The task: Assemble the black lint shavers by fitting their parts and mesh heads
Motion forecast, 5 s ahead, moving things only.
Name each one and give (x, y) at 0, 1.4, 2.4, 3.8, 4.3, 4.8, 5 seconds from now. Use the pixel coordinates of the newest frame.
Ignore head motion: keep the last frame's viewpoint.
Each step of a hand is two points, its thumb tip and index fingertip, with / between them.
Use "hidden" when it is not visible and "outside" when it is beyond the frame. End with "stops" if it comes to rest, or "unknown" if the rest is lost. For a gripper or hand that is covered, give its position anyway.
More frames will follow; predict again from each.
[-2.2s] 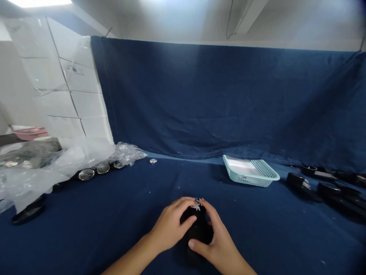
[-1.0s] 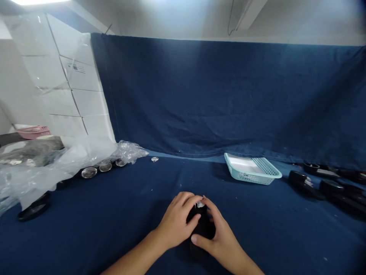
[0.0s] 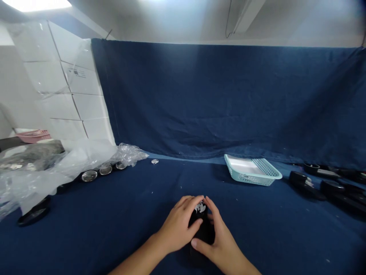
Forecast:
round metal mesh head with black rim: hidden hidden hidden hidden hidden (85, 202) (143, 198)
left hand: (197, 221)/(205, 198) (204, 232)/(206, 202) (209, 230)/(209, 202) (182, 196)/(182, 183) (90, 188)/(86, 189) (93, 201)/(92, 196) (150, 198)/(154, 190)
right hand: (197, 241)/(207, 200) (195, 243)/(206, 202) (195, 249)/(202, 203) (195, 244)/(203, 203) (198, 249)/(201, 207) stops

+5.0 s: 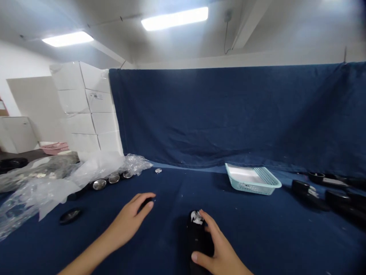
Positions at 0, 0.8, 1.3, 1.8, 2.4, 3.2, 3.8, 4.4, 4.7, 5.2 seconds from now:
black lint shaver body: (199, 241) (199, 241) (198, 246) (196, 249) (197, 250) (206, 247) (213, 235) (207, 237) (215, 239) (217, 245)
round metal mesh head with black rim: (146, 203) (195, 214) (196, 218) (194, 216) (195, 217) (197, 215) (197, 221) (192, 229) (198, 223) (201, 224)
left hand: (153, 203)/(156, 197) (195, 222)/(192, 219) (195, 225)/(197, 217) (195, 223)/(197, 218) (197, 228)/(197, 214) (198, 226)/(196, 212) (198, 232)/(198, 209) (195, 220)/(197, 228) (202, 238)/(201, 212) (200, 248)/(205, 229)
right hand: (196, 255)/(201, 213) (201, 248)/(207, 209) (200, 246)/(206, 209) (201, 244)/(206, 210) (201, 241)/(205, 211) (216, 218)/(193, 229) (213, 232)/(210, 215) (206, 248)/(208, 217) (215, 223)/(208, 218) (218, 216)/(210, 223)

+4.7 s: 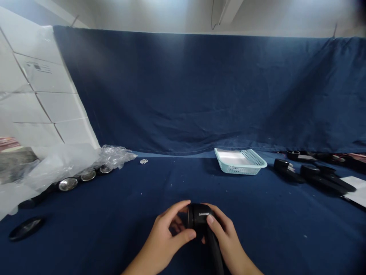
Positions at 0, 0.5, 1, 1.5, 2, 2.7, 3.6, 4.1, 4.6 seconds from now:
left hand: (194, 232)/(191, 204) (192, 243)/(197, 223) (179, 216)/(177, 198) (189, 226)/(188, 207) (181, 211)/(183, 203) (184, 210)/(186, 208) (191, 228)/(187, 203) (189, 225)/(186, 207) (190, 230)/(189, 208)
right hand: (208, 215)/(199, 209) (210, 207)/(201, 213) (203, 210)/(198, 212) (205, 209)/(198, 213) (203, 210)/(196, 216) stops

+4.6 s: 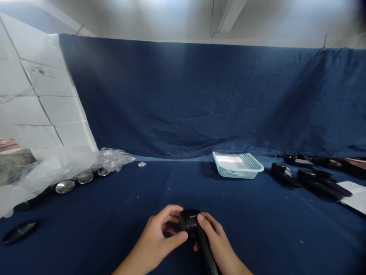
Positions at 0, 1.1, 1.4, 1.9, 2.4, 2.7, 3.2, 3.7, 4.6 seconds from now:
black lint shaver body: (202, 238) (205, 240) (205, 240) (204, 240) (204, 241) (204, 241) (205, 241) (201, 257) (199, 263)
round metal mesh head with black rim: (182, 222) (185, 223) (185, 222) (183, 222) (183, 223) (183, 222) (184, 222) (183, 238) (179, 252)
left hand: (185, 234)/(185, 212) (183, 237)/(187, 217) (184, 226)/(185, 211) (186, 225)/(184, 214) (187, 229)/(183, 216) (187, 231)/(182, 217) (188, 231)/(184, 215) (195, 267)/(190, 219) outside/(193, 241)
right hand: (198, 213)/(192, 219) (200, 210)/(191, 221) (200, 209)/(192, 220) (199, 212)/(192, 218) (199, 213)/(192, 218) (199, 213)/(190, 219) (200, 211)/(191, 218) (196, 219)/(182, 237) (220, 273)/(197, 235)

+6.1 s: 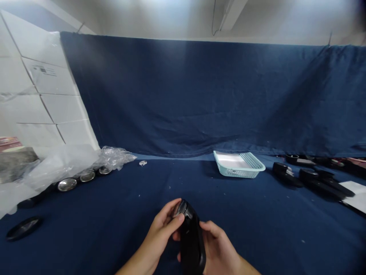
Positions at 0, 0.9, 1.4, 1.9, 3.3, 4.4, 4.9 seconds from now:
right hand: (199, 222)/(179, 230) (197, 217)/(180, 225) (199, 216)/(181, 229) (198, 217)/(182, 227) (197, 224)/(185, 225) (199, 222)/(186, 220) (200, 218)/(184, 223)

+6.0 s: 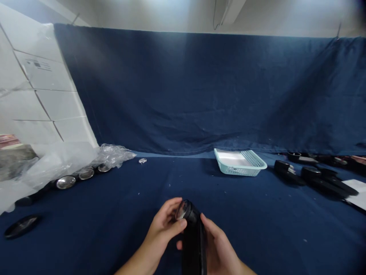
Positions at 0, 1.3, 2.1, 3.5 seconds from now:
black lint shaver body: (193, 243) (201, 258) (202, 266) (202, 258)
round metal mesh head with black rim: (182, 210) (181, 237) (180, 250) (185, 234)
left hand: (186, 219)/(183, 201) (196, 272)/(194, 223) outside/(196, 242) (182, 240)/(186, 216)
right hand: (200, 213)/(181, 226) (194, 220)/(173, 235) (193, 230)/(186, 232) (201, 219)/(180, 260)

